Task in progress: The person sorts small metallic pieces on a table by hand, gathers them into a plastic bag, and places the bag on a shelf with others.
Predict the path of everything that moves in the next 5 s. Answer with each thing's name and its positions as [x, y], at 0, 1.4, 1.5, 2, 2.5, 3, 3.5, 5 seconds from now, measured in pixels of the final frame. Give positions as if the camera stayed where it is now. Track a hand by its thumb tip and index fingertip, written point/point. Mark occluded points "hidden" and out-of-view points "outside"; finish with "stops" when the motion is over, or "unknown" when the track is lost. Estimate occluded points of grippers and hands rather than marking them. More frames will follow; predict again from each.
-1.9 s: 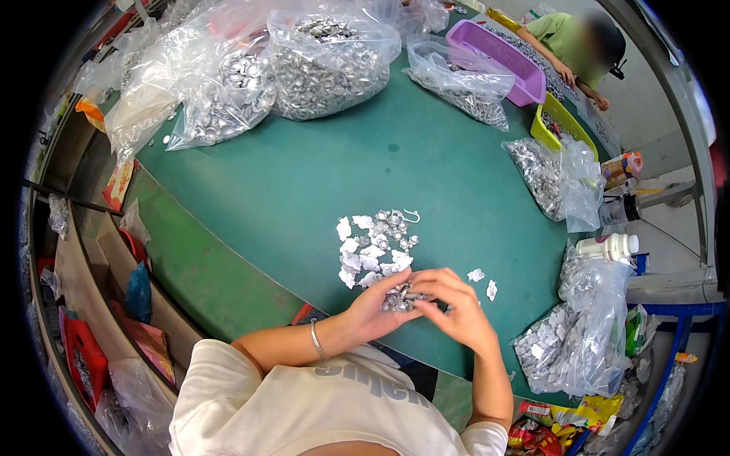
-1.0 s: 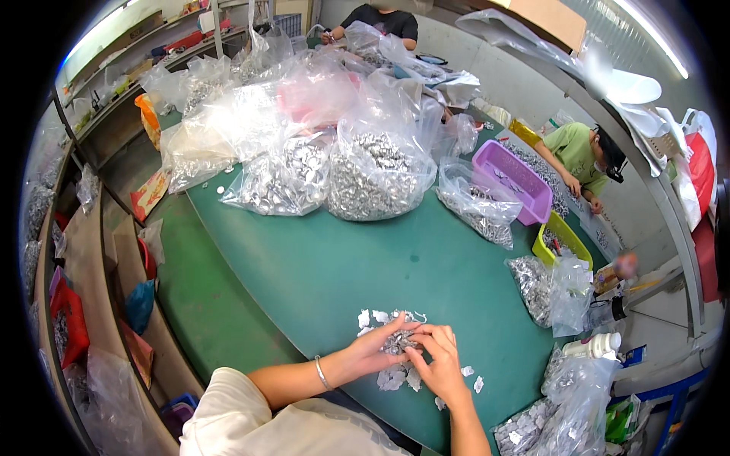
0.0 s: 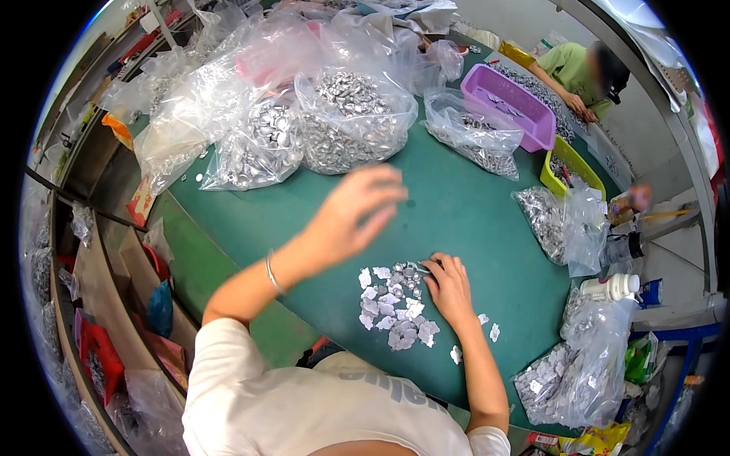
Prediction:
small bunch of shiny metal pieces: [405, 277] [405, 277] [405, 277] [405, 277] [405, 277] [405, 277] [394, 268] [383, 339]
left hand: [385, 208]/[399, 189] [374, 297]/[382, 280] [380, 295]/[390, 278] [382, 289]/[401, 278] [380, 283]/[400, 273] [389, 288]/[407, 281] [391, 266]/[402, 259] [402, 320]/[406, 331]
right hand: [431, 277]/[428, 264] [420, 286]/[418, 266] [411, 290]/[411, 270] [475, 297]/[466, 298] [597, 326]/[599, 326] [438, 304]/[436, 285] [440, 296]/[438, 285] [429, 302]/[427, 295]

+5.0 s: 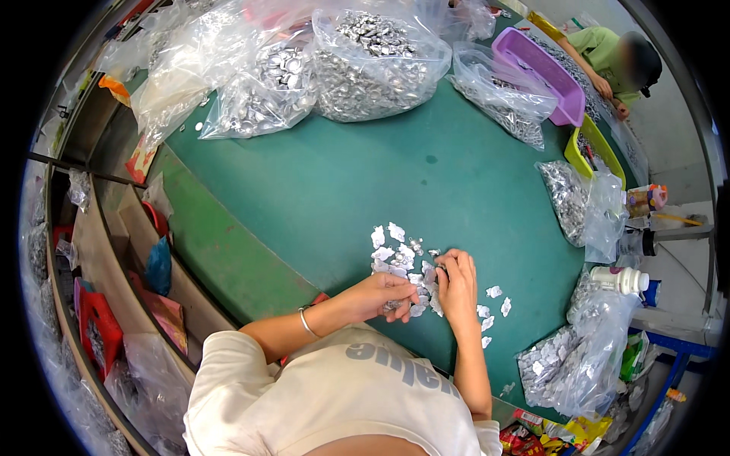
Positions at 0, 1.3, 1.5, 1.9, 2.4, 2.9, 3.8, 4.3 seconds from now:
small bunch of shiny metal pieces: [394, 304] [356, 266] [346, 262] hidden hidden hidden hidden hidden
smaller pile of flat silver pieces: hidden hidden hidden hidden [426, 298] [470, 311] stops
left hand: [415, 285]/[418, 298] [367, 248]/[376, 242] [370, 259]/[376, 252] [374, 279]/[378, 261] [382, 295]/[384, 283] [389, 297]/[395, 287] [388, 293]/[390, 276] [389, 292]/[395, 276]
right hand: [443, 268]/[443, 261] [391, 287]/[386, 273] [402, 279]/[392, 266] [399, 279]/[401, 263] [415, 317]/[420, 300] [487, 320]/[490, 318] [424, 250]/[425, 233] [454, 236]/[457, 224]

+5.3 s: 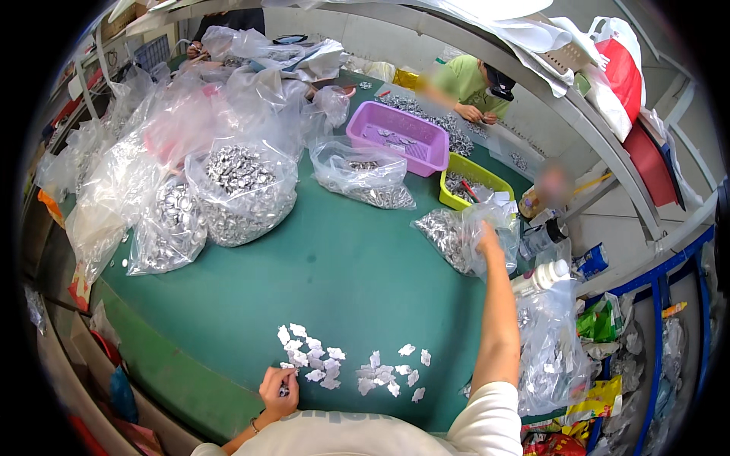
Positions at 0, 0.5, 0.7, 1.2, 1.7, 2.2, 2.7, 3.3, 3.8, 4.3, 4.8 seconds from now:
small bunch of shiny metal pieces: [283, 391] [282, 387] [280, 385] [279, 384] [282, 381] [282, 387] [282, 386] [281, 385] [286, 386] [284, 343] [274, 332]
left hand: [292, 374]/[293, 370] [292, 373]/[295, 369] [290, 372]/[293, 368] [289, 372]/[293, 367] [291, 369]/[294, 365] [290, 372]/[293, 368] [290, 371]/[293, 368] [289, 369]/[292, 367] [293, 371]/[296, 367] [262, 319]/[288, 315] [267, 304]/[278, 300]
right hand: [476, 241]/[476, 222] [549, 267]/[551, 268] [586, 334]/[587, 335] [560, 360]/[565, 358] [496, 246]/[494, 241] [477, 264]/[475, 260] [464, 269]/[462, 265] [500, 249]/[512, 245] [523, 237]/[532, 228] [413, 354]/[408, 340] [393, 373]/[389, 362]

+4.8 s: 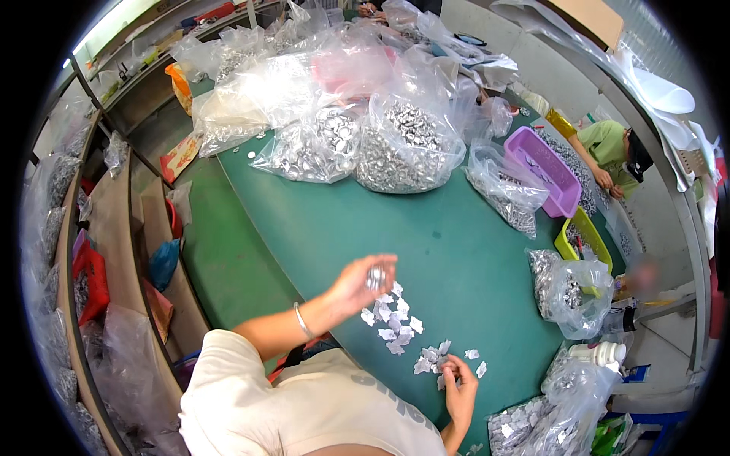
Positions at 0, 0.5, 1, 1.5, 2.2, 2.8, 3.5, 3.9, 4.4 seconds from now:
small shiny metal piece: hidden hidden hidden hidden hidden hidden [463, 283] [482, 311] [501, 364]
left hand: [383, 252]/[394, 253] [431, 124]/[434, 115] [387, 309]/[400, 287] [437, 200]/[449, 187] [443, 171]/[440, 162] [451, 212]/[455, 206] [459, 285]/[462, 275] [472, 311]/[475, 309] [483, 365]/[500, 361]
right hand: [447, 369]/[449, 357] [454, 382]/[457, 374] [455, 375]/[481, 361] [461, 369]/[483, 354] [485, 370]/[486, 364] [484, 368]/[485, 363] [495, 363]/[497, 359] [486, 354]/[490, 347] [507, 363]/[513, 355]

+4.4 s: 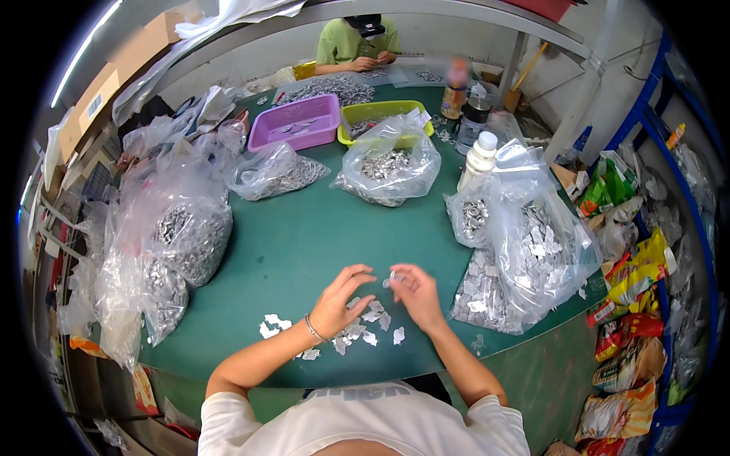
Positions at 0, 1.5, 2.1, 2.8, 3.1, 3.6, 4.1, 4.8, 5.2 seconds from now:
smaller pile of flat silver pieces: [365, 325] [353, 331] [361, 330] [366, 388] [378, 388] [378, 391] [325, 407] hidden hidden
left hand: [371, 297]/[374, 282] [360, 385]/[373, 381] [367, 366]/[393, 370] [362, 371]/[382, 373] [370, 369]/[392, 377] [371, 371]/[389, 375] [325, 390]/[341, 389] [546, 231]/[547, 222] [348, 356]/[357, 342]
right hand: [393, 272]/[392, 262] [373, 358]/[374, 331] [381, 397]/[373, 380] [370, 406]/[355, 388] [363, 323]/[357, 300] [382, 410]/[367, 397] [475, 329]/[486, 310] [524, 298]/[527, 294] [454, 306]/[459, 288]

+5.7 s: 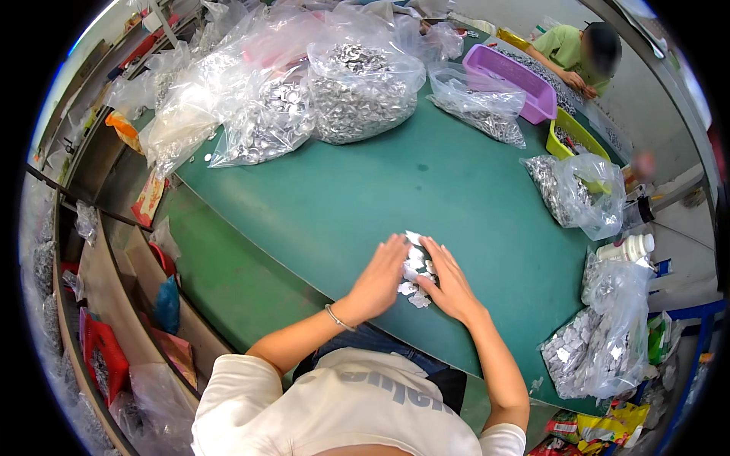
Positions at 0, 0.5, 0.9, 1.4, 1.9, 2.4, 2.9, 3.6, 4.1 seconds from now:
pile of flat silver pieces: [416, 270] [403, 283] [404, 299] [392, 287] [370, 353] [348, 345] [610, 332] hidden hidden
left hand: [399, 270]/[407, 244] [390, 342]/[406, 348] [396, 319]/[422, 344] [394, 328]/[414, 340] [389, 339]/[402, 344] [351, 318]/[361, 329] [618, 313]/[619, 325] [530, 271]/[534, 271] [426, 239]/[431, 233]
right hand: [418, 278]/[429, 239] [411, 309]/[411, 269] [417, 346]/[421, 306] [395, 331]/[392, 301] [387, 380]/[375, 364] [463, 344]/[463, 337] [496, 345]/[501, 340] [494, 347]/[499, 342] [554, 404]/[561, 401]

